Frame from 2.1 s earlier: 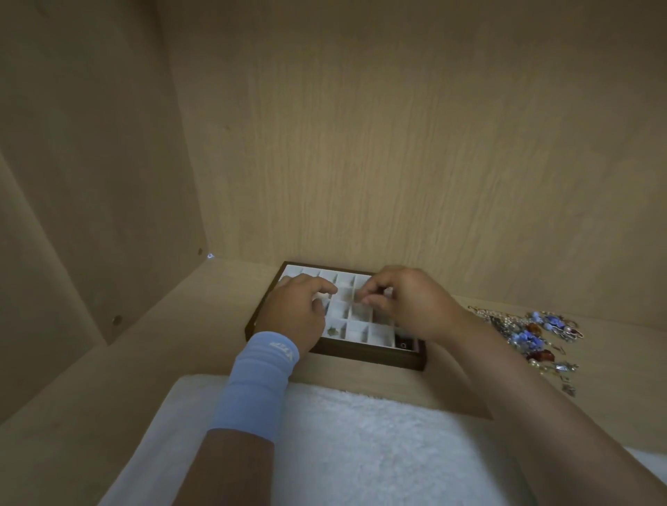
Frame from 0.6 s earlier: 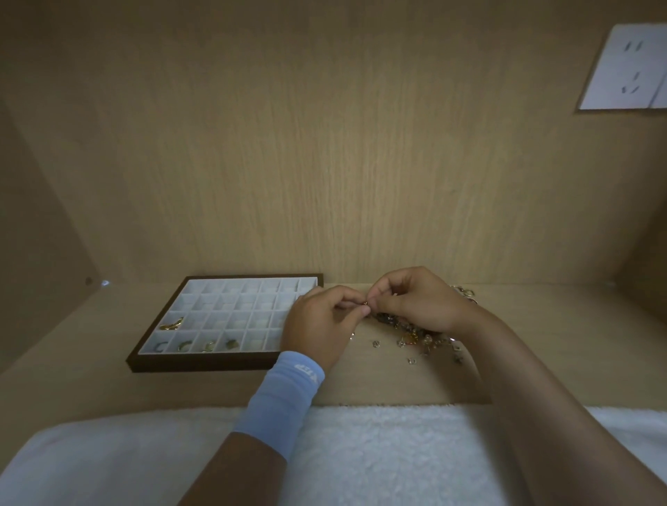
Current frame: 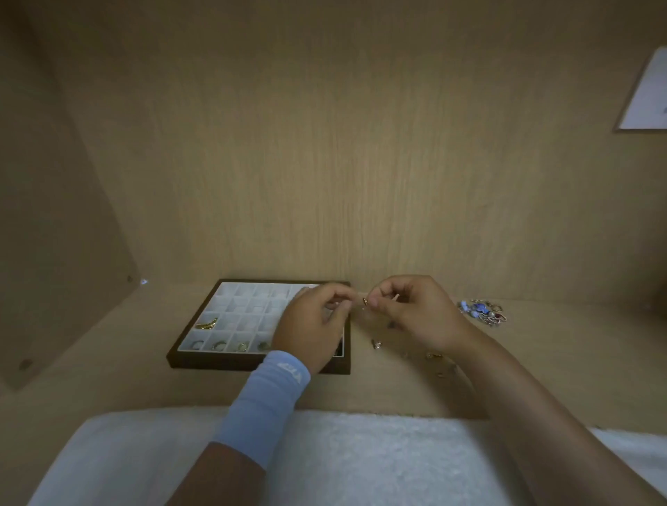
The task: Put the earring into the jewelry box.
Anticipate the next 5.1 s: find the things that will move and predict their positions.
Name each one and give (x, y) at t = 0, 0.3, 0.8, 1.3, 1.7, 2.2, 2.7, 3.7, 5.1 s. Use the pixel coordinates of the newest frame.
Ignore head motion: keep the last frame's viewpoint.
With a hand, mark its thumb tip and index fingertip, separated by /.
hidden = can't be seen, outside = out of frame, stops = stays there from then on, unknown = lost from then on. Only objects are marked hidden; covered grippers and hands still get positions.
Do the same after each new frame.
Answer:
small gold earring: (364, 302) (346, 308) (337, 310) (328, 312) stops
shiny silver earring: (376, 344) (376, 344) (376, 344) (376, 344) (372, 344) (357, 314) (349, 303) hidden (310, 311)
small silver earring: (405, 356) (405, 356) (405, 356) (405, 356) (405, 356) (405, 356) hidden hidden (375, 320)
left hand: (347, 302)/(358, 299) (322, 318)/(323, 299) (323, 321)/(322, 301) (325, 314)/(332, 298) (353, 329)/(360, 320) (358, 320)/(356, 313) (344, 307)/(347, 302) (295, 312)/(295, 290) (379, 337)/(378, 318)
right hand: (369, 299)/(369, 306) (350, 299)/(351, 307) (330, 302)/(330, 305) (370, 304)/(369, 308) (374, 346)/(364, 339) (360, 310)/(356, 309) (354, 301)/(349, 309) (313, 298)/(316, 299) (386, 322)/(380, 323)

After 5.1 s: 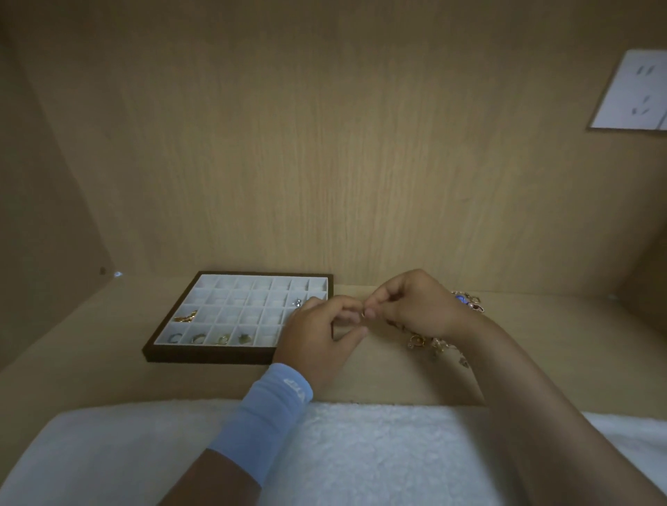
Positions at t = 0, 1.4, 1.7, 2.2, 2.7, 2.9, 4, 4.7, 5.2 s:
small silver earring: (363, 312) hidden hidden (294, 321) stops
tiny stud earring: hidden hidden hidden (390, 340) (358, 319) (356, 317) hidden hidden hidden
left hand: (366, 329)/(366, 310) (313, 320)/(298, 277) (356, 340)/(362, 309) (370, 346)/(378, 323) (359, 325)/(359, 319) (356, 322)/(356, 316) (279, 309)/(289, 290) (359, 340)/(367, 327) (374, 341)/(370, 330)
right hand: (373, 313)/(368, 314) (298, 307)/(297, 305) (387, 323)/(378, 324) (394, 343)/(394, 336) (357, 316)/(354, 323) (357, 312)/(354, 320) (307, 303)/(308, 309) (403, 347)/(395, 336) (370, 343)/(369, 339)

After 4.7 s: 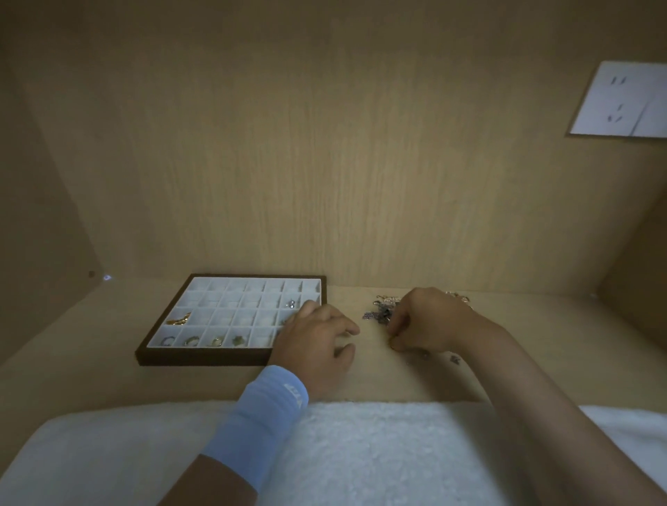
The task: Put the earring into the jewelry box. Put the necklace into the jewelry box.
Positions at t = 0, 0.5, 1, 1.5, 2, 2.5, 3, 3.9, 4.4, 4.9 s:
amber gold earring: hidden (363, 334) (322, 301) (215, 307) (212, 311) (210, 315) stops
silver chain necklace: hidden hidden hidden (381, 314) (381, 314) (381, 314) (381, 314) (385, 310) (387, 295) (399, 267)
left hand: (352, 339)/(360, 326) (367, 340)/(362, 329) (314, 300)/(315, 300) (171, 307)/(186, 287) (161, 312)/(181, 289) (192, 298)/(196, 279) (333, 315)/(345, 302) (375, 314)/(379, 323) (381, 300)/(394, 286) (373, 278)/(380, 289)
right hand: (395, 345)/(387, 335) (363, 341)/(362, 337) (321, 312)/(318, 299) (207, 312)/(214, 308) (203, 316)/(198, 308) (216, 298)/(212, 310) (390, 305)/(376, 305) (387, 319)/(396, 322) (390, 288)/(395, 303) (428, 234)/(417, 248)

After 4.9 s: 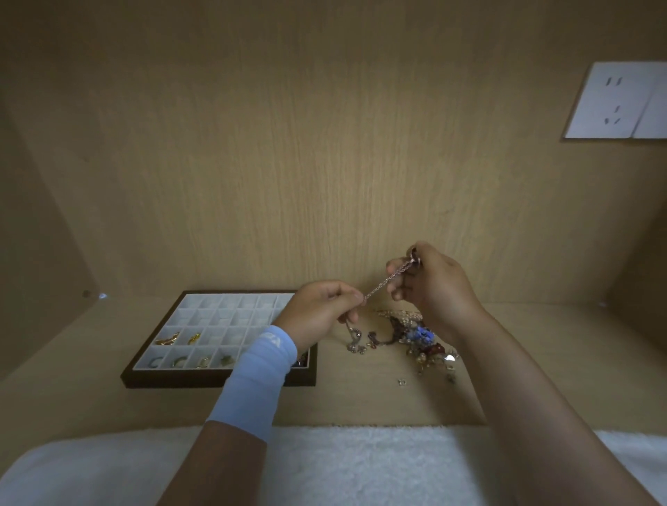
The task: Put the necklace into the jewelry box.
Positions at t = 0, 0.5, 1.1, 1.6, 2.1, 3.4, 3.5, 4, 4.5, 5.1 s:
silver chain necklace: (384, 284) (357, 305) (264, 292) (169, 260) (165, 280) (173, 316) (174, 316) (179, 322) stops
silver cluster earring: (355, 344) (328, 380) stops
left hand: (358, 295)/(366, 306) (320, 297)/(324, 304) (231, 242)/(228, 268) (151, 231)/(159, 238) (141, 246)/(150, 253) (156, 292)/(170, 287) (156, 293)/(164, 285) (144, 297)/(160, 284) (173, 298)/(178, 293) (348, 329)/(355, 325)
right hand: (415, 247)/(403, 263) (388, 265)/(397, 287) (299, 337)/(301, 342) (192, 263)/(191, 271) (173, 290)/(179, 304) (163, 299)/(168, 299) (168, 295)/(174, 299) (195, 303)/(182, 312) (194, 296)/(179, 301) (378, 330)/(369, 334)

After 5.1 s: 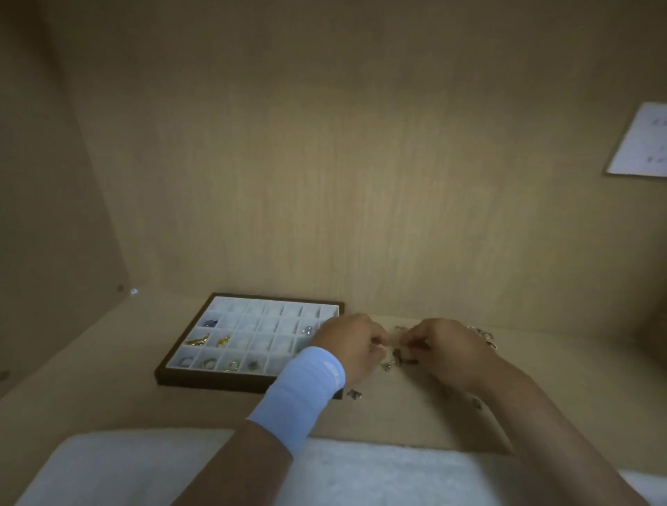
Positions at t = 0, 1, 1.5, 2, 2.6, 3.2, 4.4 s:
rose gold chain necklace: (401, 357) (418, 347) (398, 338) (388, 317) (344, 247) (221, 247) (245, 308)
left hand: (383, 346)/(389, 342) (413, 332)/(418, 332) (404, 322)/(409, 330) (384, 274)/(392, 293) (316, 189)/(327, 197) (146, 197)/(156, 201) (207, 286)/(213, 283)
right hand: (412, 349)/(401, 352) (425, 321)/(418, 325) (414, 317)/(412, 331) (422, 272)/(422, 290) (328, 251)/(313, 265) (212, 267)/(221, 279) (223, 297)/(218, 296)

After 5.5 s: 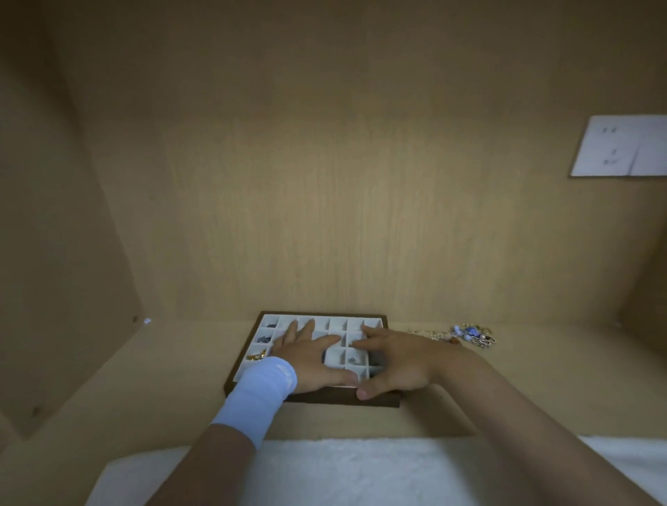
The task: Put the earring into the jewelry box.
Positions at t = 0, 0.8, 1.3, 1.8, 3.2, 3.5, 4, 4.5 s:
brown jewelry box with white compartments: (315, 357) (348, 355) stops
silver cluster earring: hidden (435, 402) (439, 338) (420, 322) hidden (362, 357) hidden hidden
left hand: (357, 378)/(339, 331) (422, 392)/(408, 339) (440, 348)/(433, 325) (414, 321)/(416, 325) (348, 334)/(357, 330) (356, 326)/(370, 324) (424, 330)/(430, 324) (432, 326)/(437, 316)
right hand: (355, 393)/(353, 336) (437, 404)/(429, 390) (440, 340)/(442, 344) (423, 321)/(419, 331) (362, 347)/(363, 344) (411, 321)/(405, 324) (441, 330)/(431, 326) (435, 324)/(433, 325)

